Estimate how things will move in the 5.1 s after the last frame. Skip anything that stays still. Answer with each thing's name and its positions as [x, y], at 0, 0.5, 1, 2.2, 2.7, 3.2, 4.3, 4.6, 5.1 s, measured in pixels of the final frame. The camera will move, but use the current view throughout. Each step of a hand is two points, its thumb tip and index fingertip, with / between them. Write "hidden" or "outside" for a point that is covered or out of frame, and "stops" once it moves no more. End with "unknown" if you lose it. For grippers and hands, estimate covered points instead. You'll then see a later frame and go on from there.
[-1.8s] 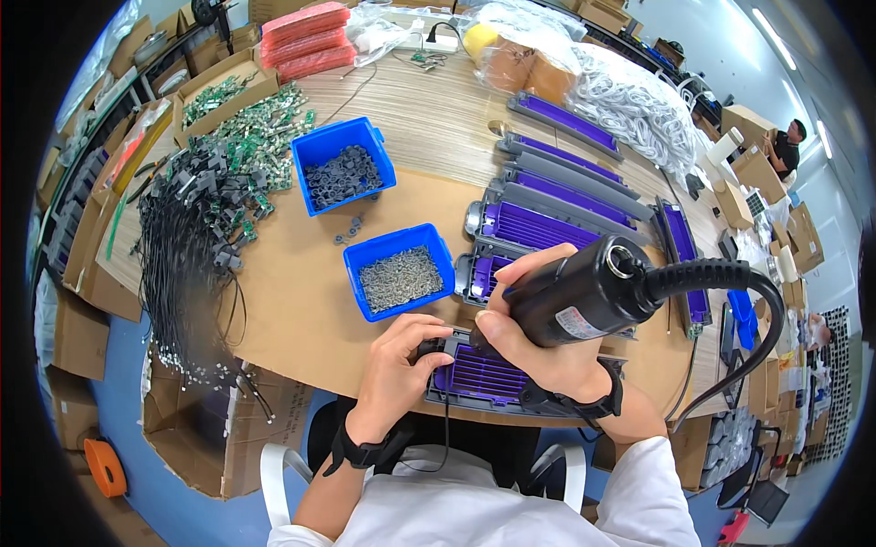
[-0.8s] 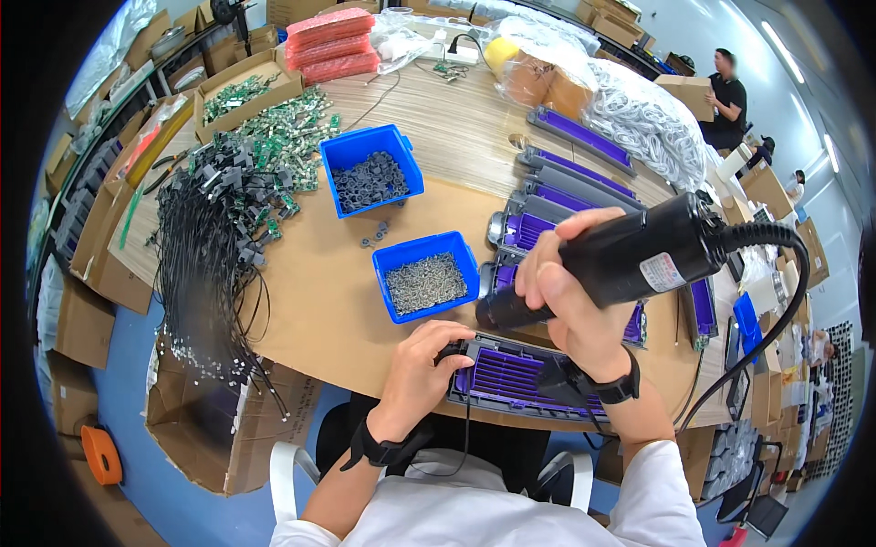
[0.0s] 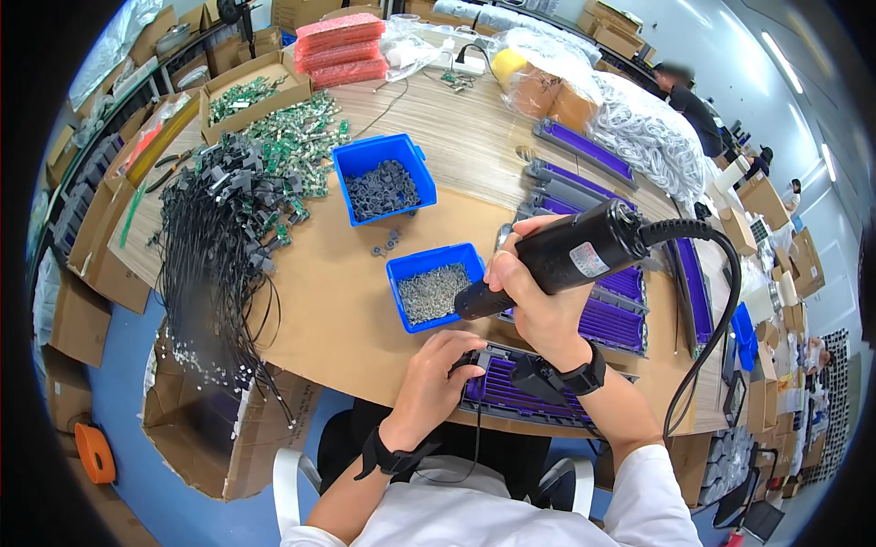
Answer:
black corded electric screwdriver: [564, 256] [585, 258] [599, 257] [605, 265] [593, 264] [617, 276] [610, 290] [582, 294] [565, 298]
left hand: [481, 370]/[481, 343] [480, 372]/[476, 332] [479, 373]/[467, 311] [479, 373]/[472, 317] [479, 373]/[473, 321] [478, 372]/[477, 337] stops
right hand: [492, 259]/[514, 226] [518, 253]/[546, 219] [537, 250]/[567, 215] [535, 261]/[563, 223] [523, 266]/[546, 228] [526, 287]/[554, 247] [509, 312]/[532, 265] [484, 321]/[506, 279] [475, 326]/[496, 284]

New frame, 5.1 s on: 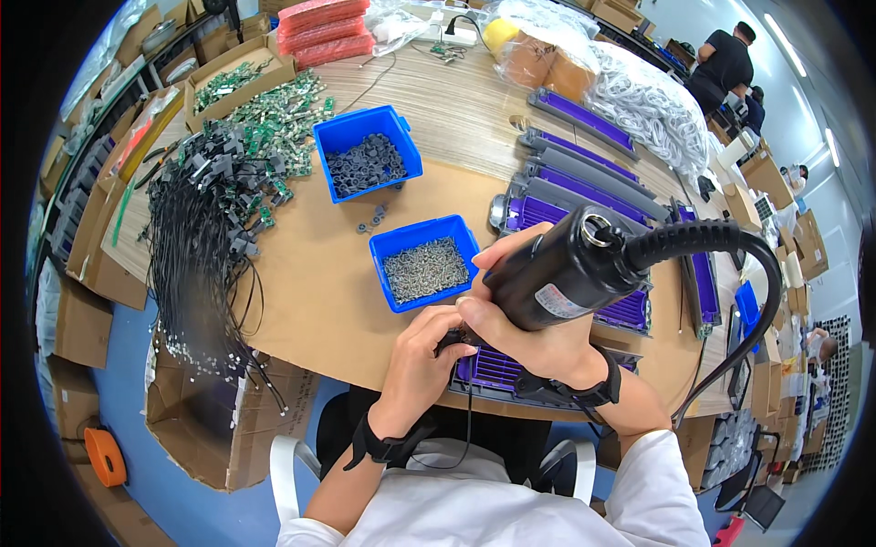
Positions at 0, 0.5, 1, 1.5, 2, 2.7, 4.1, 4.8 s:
black corded electric screwdriver: [558, 273] [545, 272] [624, 247] [594, 357] [606, 400] [637, 431] [631, 298] [595, 391]
gray housing with purple grille: [526, 373] [526, 374] [533, 369] [543, 380] [535, 390] [597, 390] [700, 268] [700, 268]
gray housing with purple grille: [616, 308] [616, 308] [616, 308] [616, 308] [616, 308] [616, 308] [594, 287] [568, 327]
left hand: [471, 349]/[466, 320] [470, 347]/[468, 317] [469, 349]/[468, 315] [478, 357]/[470, 326] [469, 382]/[471, 354] [502, 403]/[501, 338] [484, 366]/[494, 331] [267, 219]/[257, 200]
right hand: [458, 306]/[481, 259] [455, 331]/[469, 289] [511, 299]/[537, 244] [595, 367]/[600, 345] [601, 392]/[603, 371] [639, 411]/[653, 391] [627, 315]/[640, 292] [592, 400]/[586, 382]

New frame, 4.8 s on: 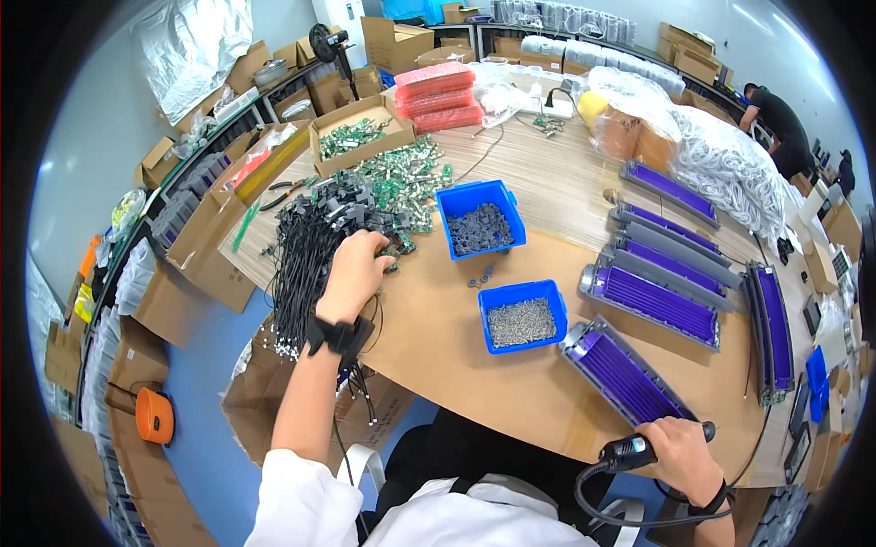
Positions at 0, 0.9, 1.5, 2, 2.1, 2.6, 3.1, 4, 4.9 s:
black corded electric screwdriver: [650, 446] [644, 456] [662, 444] [619, 345] [621, 332] [591, 349] [559, 344] [558, 349] [586, 362]
gray housing with purple grille: [627, 376] [627, 396] [635, 401] [635, 401] [635, 401] [635, 401] [656, 413] [649, 424] [617, 410]
small gray component with black wire: [382, 249] [192, 27] [517, 388] [582, 366] [583, 355] hidden hidden hidden [552, 393]
left hand: [391, 262]/[384, 244] [184, 60]/[243, 20] [503, 379]/[516, 392] [570, 354]/[592, 372] [568, 357]/[588, 367] [556, 391]/[556, 380] [524, 404]/[529, 383] [525, 373]/[527, 350] [555, 401]/[566, 374]
right hand: [647, 454]/[643, 435] [646, 464]/[639, 446] [659, 453]/[664, 425] [607, 372]/[626, 334] [608, 362]/[626, 323] [589, 365]/[596, 336] [569, 364]/[573, 334] [570, 368]/[574, 344] [587, 385]/[594, 355]

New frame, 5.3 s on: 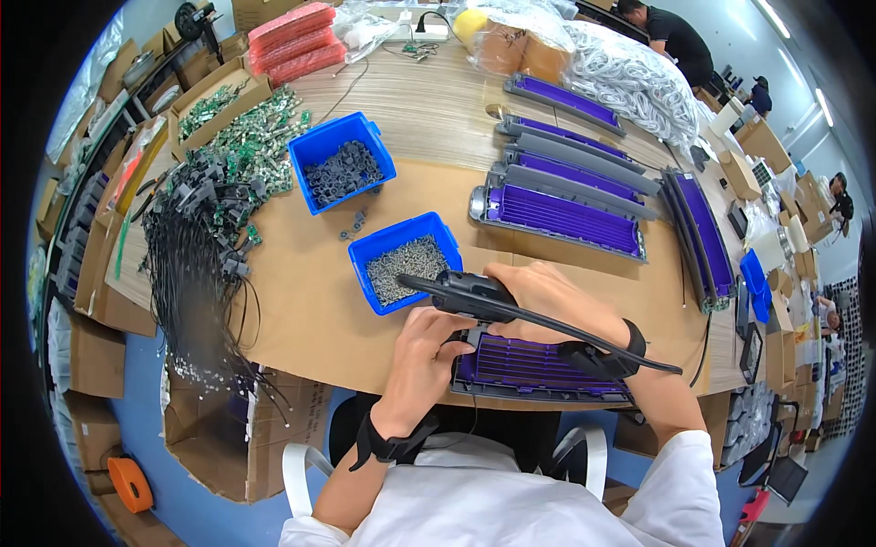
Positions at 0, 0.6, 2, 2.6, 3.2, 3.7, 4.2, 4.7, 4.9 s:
black corded electric screwdriver: [482, 297] [465, 300] [546, 218] [552, 221] [558, 220] [555, 225] [590, 262] [574, 277] [572, 278]
gray housing with purple grille: [538, 366] [522, 368] [483, 361] [479, 361] [484, 361] [489, 364] [499, 360] stops
small gray component with black wire: [465, 339] [455, 336] [444, 333] stops
left hand: [463, 346]/[470, 321] [452, 348]/[455, 317] [446, 346]/[446, 314] [449, 347]/[444, 294] [450, 348]/[446, 295] [449, 348]/[451, 305] [447, 347]/[449, 318] stops
right hand: [499, 329]/[499, 293] [488, 323]/[475, 295] [469, 227]/[495, 184] [491, 223]/[521, 169] [490, 230]/[518, 174] [475, 247]/[499, 193] [488, 296]/[508, 241] [471, 313]/[488, 262] [472, 314]/[488, 263]

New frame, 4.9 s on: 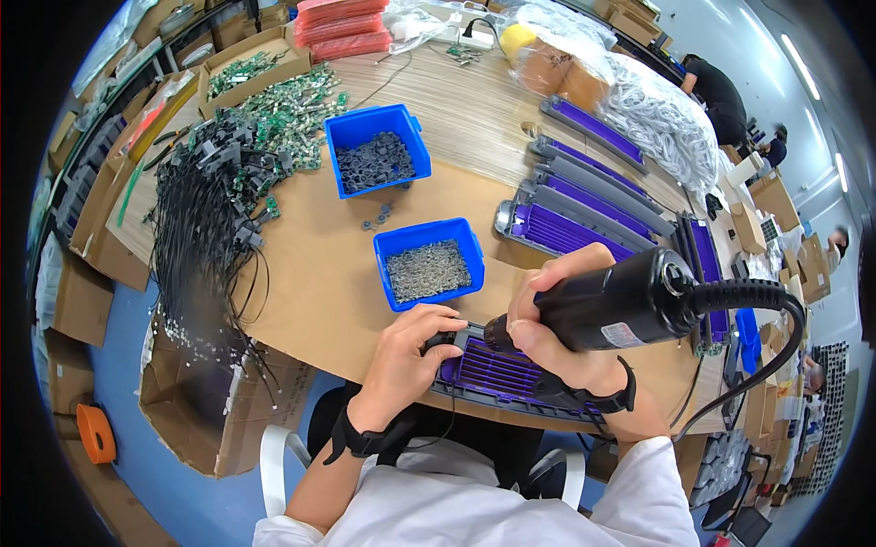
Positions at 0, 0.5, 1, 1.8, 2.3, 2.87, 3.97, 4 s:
black corded electric screwdriver: [602, 306] [588, 308] [582, 285] [574, 236] [569, 235] [591, 245] [594, 253] [594, 253]
left hand: [457, 352]/[459, 325] [457, 350]/[460, 322] [458, 351]/[458, 320] [455, 349]/[459, 322] [456, 349]/[460, 320] [458, 350]/[460, 304] stops
right hand: [502, 326]/[527, 280] [489, 347]/[504, 306] [496, 337]/[506, 292] [503, 235]/[534, 199] [495, 233]/[522, 203] [527, 232]/[556, 198] [531, 242]/[569, 205] [530, 243]/[570, 206]

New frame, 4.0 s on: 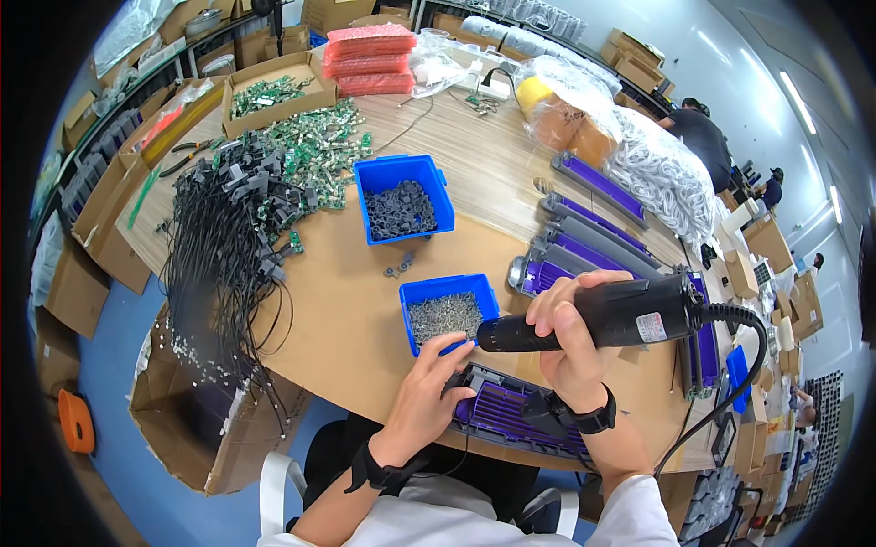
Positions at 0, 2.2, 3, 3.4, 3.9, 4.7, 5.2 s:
black corded electric screwdriver: [605, 316] [573, 343] [557, 318] [544, 320] [562, 391] [593, 467] [601, 470]
gray housing with purple grille: [524, 416] [518, 418] [519, 417] [521, 418] [542, 425] [527, 440] [545, 441]
left hand: [470, 393]/[474, 346] [471, 390]/[470, 365] [471, 390]/[470, 366] [469, 391]/[470, 367] [479, 399]/[473, 366] [458, 433]/[470, 413] [450, 432]/[471, 396]
right hand: [552, 306]/[587, 274] [484, 363]/[503, 324] [475, 367]/[497, 324] [465, 366]/[483, 321] [559, 401]/[569, 366] [579, 464]/[583, 452] [582, 464]/[589, 456]

